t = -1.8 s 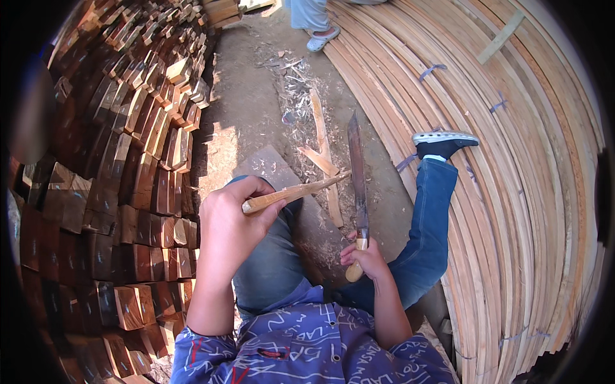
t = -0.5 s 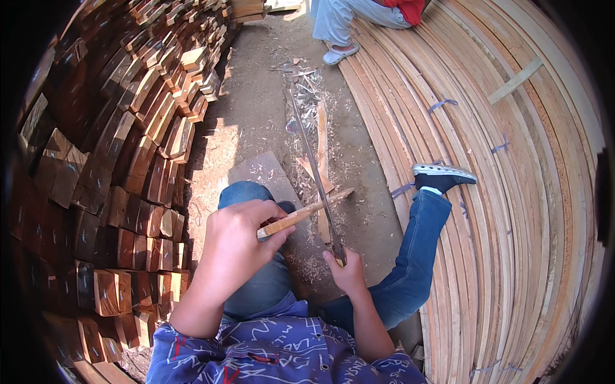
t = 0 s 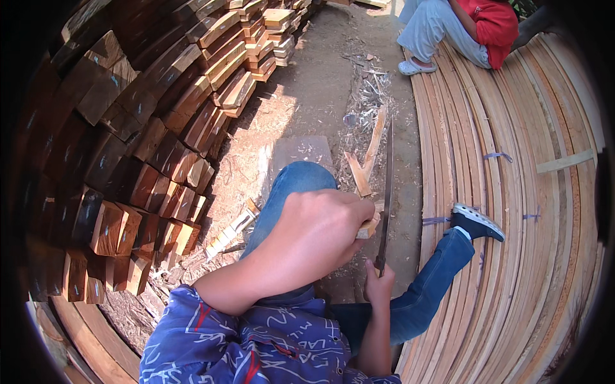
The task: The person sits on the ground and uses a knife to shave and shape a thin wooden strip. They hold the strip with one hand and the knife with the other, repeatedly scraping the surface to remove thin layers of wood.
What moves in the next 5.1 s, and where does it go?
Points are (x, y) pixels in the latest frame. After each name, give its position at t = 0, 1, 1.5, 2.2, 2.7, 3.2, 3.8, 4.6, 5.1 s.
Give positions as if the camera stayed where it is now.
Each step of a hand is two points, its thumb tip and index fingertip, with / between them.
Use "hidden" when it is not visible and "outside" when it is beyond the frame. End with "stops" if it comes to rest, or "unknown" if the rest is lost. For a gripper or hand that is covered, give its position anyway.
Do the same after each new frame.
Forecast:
carved wooden spatula-shaped strip: (373, 221) (370, 211) (355, 201) (370, 207) (378, 200) (352, 197) (354, 196) (364, 199) (368, 204)
long knife with wooden handle: (387, 197) (388, 215) (379, 207) (385, 209) (377, 208) (337, 188) (339, 183) (375, 206) (370, 200)
left hand: (362, 234)/(356, 225) (353, 247)/(358, 234) (338, 222)/(338, 206) (354, 238)/(352, 217) (349, 220)/(339, 195) (304, 184)/(284, 173) (303, 185)/(285, 169) (322, 195)/(303, 177) (327, 216)/(311, 195)
right hand: (366, 261)/(367, 266) (368, 259)/(370, 266) (365, 249)/(365, 255) (375, 251)/(376, 257) (368, 251)/(368, 257) (350, 243)/(353, 244) (347, 236)/(349, 238) (369, 251)/(370, 254) (365, 247)/(366, 248)

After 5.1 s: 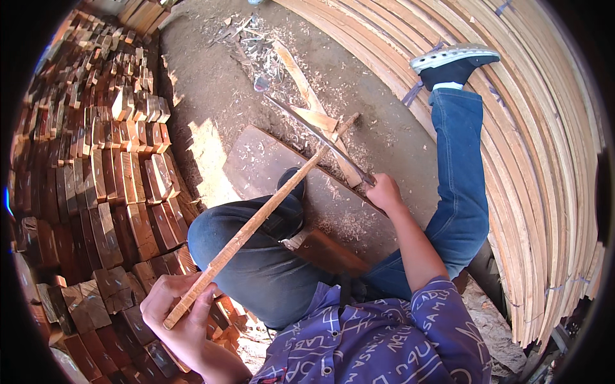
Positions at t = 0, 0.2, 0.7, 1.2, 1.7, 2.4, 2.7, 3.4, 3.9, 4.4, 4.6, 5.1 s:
carved wooden spatula-shaped strip: (261, 213) (253, 207) (257, 205) (255, 208) (254, 203) (259, 203) (231, 229) (214, 214) (203, 226) (258, 220) (277, 229) (251, 308)
long knife with wooden handle: (325, 142) (282, 169) (313, 155) (323, 149) (331, 146) (383, 142) (320, 155) (381, 214) (412, 206) (394, 208) (384, 203) (353, 207)
left hand: (215, 286)/(193, 281) (189, 279)/(175, 279) (195, 275)/(178, 275) (201, 285)/(180, 283) (192, 275)/(171, 274) (198, 274)/(179, 275) (206, 261)/(189, 262) (151, 196)/(161, 158) (136, 224)/(143, 202) (245, 270)/(236, 251) (275, 283)/(263, 262) (235, 337)/(216, 323)
right hand: (362, 187)/(365, 186) (343, 214)/(349, 209) (354, 202)/(358, 199) (362, 198)/(366, 197) (368, 188)/(373, 189) (384, 175)/(392, 183) (343, 214)/(353, 221) (381, 266)/(389, 263) (409, 254)/(417, 252) (396, 258)/(402, 256) (390, 258)/(396, 256) (386, 256)/(380, 265)

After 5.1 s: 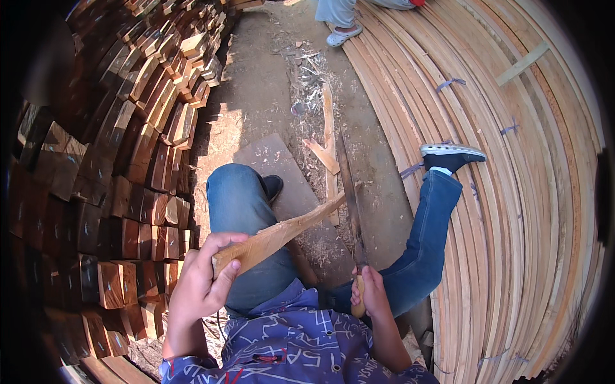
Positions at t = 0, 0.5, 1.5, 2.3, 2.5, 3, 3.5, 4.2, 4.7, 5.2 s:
carved wooden spatula-shaped strip: (282, 232) (295, 220) (313, 229) (313, 231) (306, 229) (307, 228) (305, 227) (310, 238) (317, 233) (313, 227)
long knife with wooden handle: (353, 219) (312, 190) (315, 199) (323, 201) (305, 202) (316, 205) (307, 199) (282, 220) (296, 205) (289, 203)
left hand: (237, 262)/(238, 233) (262, 239)/(245, 239) (284, 260)/(269, 257) (283, 267)/(270, 259) (273, 264)/(257, 259) (271, 263)/(256, 257) (262, 264)/(245, 258) (263, 286)/(260, 284) (270, 281)/(269, 280) (263, 275)/(258, 272)
right hand: (364, 265)/(354, 275) (338, 253)/(332, 264) (345, 259)/(345, 273) (347, 254)/(349, 264) (341, 261)/(345, 271) (342, 256)/(345, 268) (335, 248)/(336, 259) (327, 276)/(336, 283) (334, 264)/(339, 275) (328, 260)/(337, 271)

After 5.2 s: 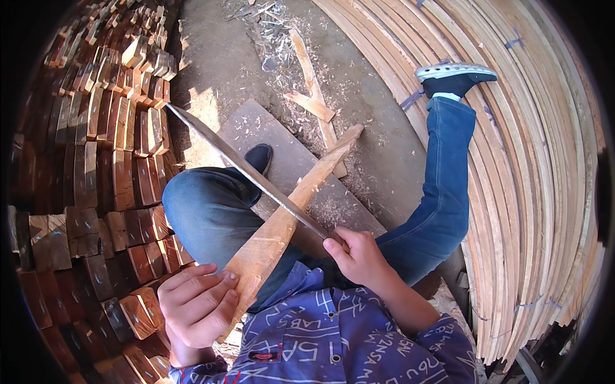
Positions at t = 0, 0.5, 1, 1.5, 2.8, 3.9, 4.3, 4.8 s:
carved wooden spatula-shaped strip: (284, 221) (278, 207) (265, 197) (275, 206) (264, 210) (275, 213) (276, 209) (271, 215)
long knife with wooden handle: (264, 184) (291, 162) (279, 163) (287, 154) (286, 163) (297, 156) (264, 176) (253, 187)
left hand: (238, 294)/(229, 296) (226, 285)/(217, 285) (217, 272)/(199, 270) (237, 284)/(217, 282) (231, 277)/(205, 270) (243, 280)/(218, 277) stops
right hand: (325, 241)/(341, 248) (338, 214)/(346, 224) (328, 213)/(341, 224) (331, 209)/(340, 221) (329, 211)/(340, 220) (337, 202)/(346, 211) (321, 224)/(337, 227) (319, 233)/(336, 237)

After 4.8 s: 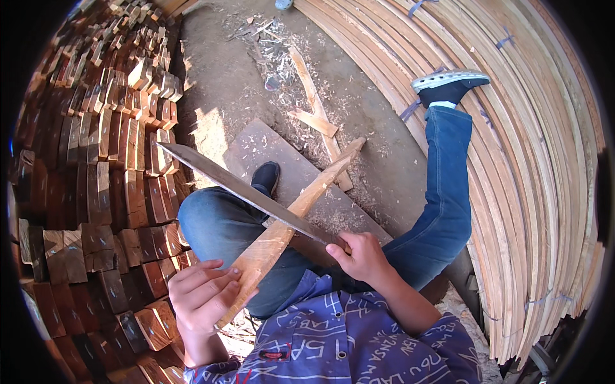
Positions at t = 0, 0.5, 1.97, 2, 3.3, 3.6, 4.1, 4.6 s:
carved wooden spatula-shaped strip: (283, 228) (292, 229) (323, 258) (322, 258) (317, 244) (279, 229) (273, 215) (277, 216)
long knife with wooden handle: (264, 204) (340, 169) (354, 207) (354, 207) (359, 190) (358, 206) (275, 176) (275, 175)
left hand: (258, 290)/(235, 286) (266, 297)/(248, 293) (278, 310)/(278, 310) (278, 310)/(278, 310) (284, 324)/(281, 317) (229, 284)/(208, 272) (215, 247)/(203, 266) (228, 256)/(213, 276)
right hand: (327, 244)/(344, 248) (355, 208)/(365, 226) (332, 232)/(335, 238) (332, 233)/(335, 239) (332, 205)/(333, 211) (334, 229)/(336, 231) (316, 235)/(324, 225) (314, 235)/(321, 229)

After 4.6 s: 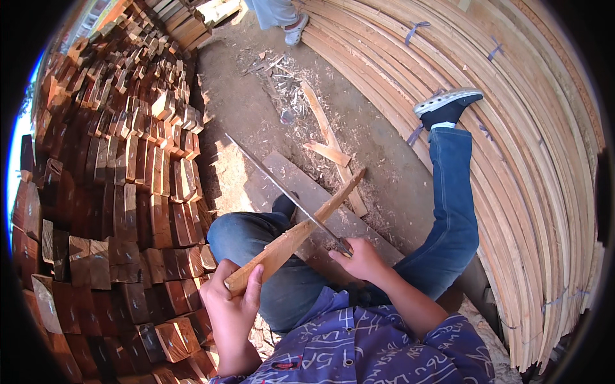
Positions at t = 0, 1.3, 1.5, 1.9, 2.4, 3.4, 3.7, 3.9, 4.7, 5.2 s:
carved wooden spatula-shaped strip: (299, 231) (292, 236) (287, 236) (291, 247) (295, 259) (283, 245) (289, 248) (299, 250) (301, 247) (298, 252)
long knife with wooden handle: (294, 201) (338, 193) (339, 197) (337, 199) (342, 201) (282, 216) (285, 209) (298, 203) (320, 211) (319, 211)
left hand: (256, 266)/(241, 283) (255, 269)/(238, 286) (249, 264)/(233, 276) (257, 276)/(244, 284) (272, 287)/(254, 297) (255, 274)/(247, 274) (263, 278)/(255, 282) (283, 284)/(272, 285) (268, 279)/(261, 283) (263, 283)/(258, 287)
right hand: (331, 254)/(338, 249) (361, 236)/(367, 239) (358, 236)/(364, 236) (358, 239)/(364, 240) (362, 240)/(369, 244) (332, 257)/(339, 254) (324, 265)/(331, 262) (333, 259)/(341, 256) (352, 262)/(357, 259) (356, 259)/(360, 260)

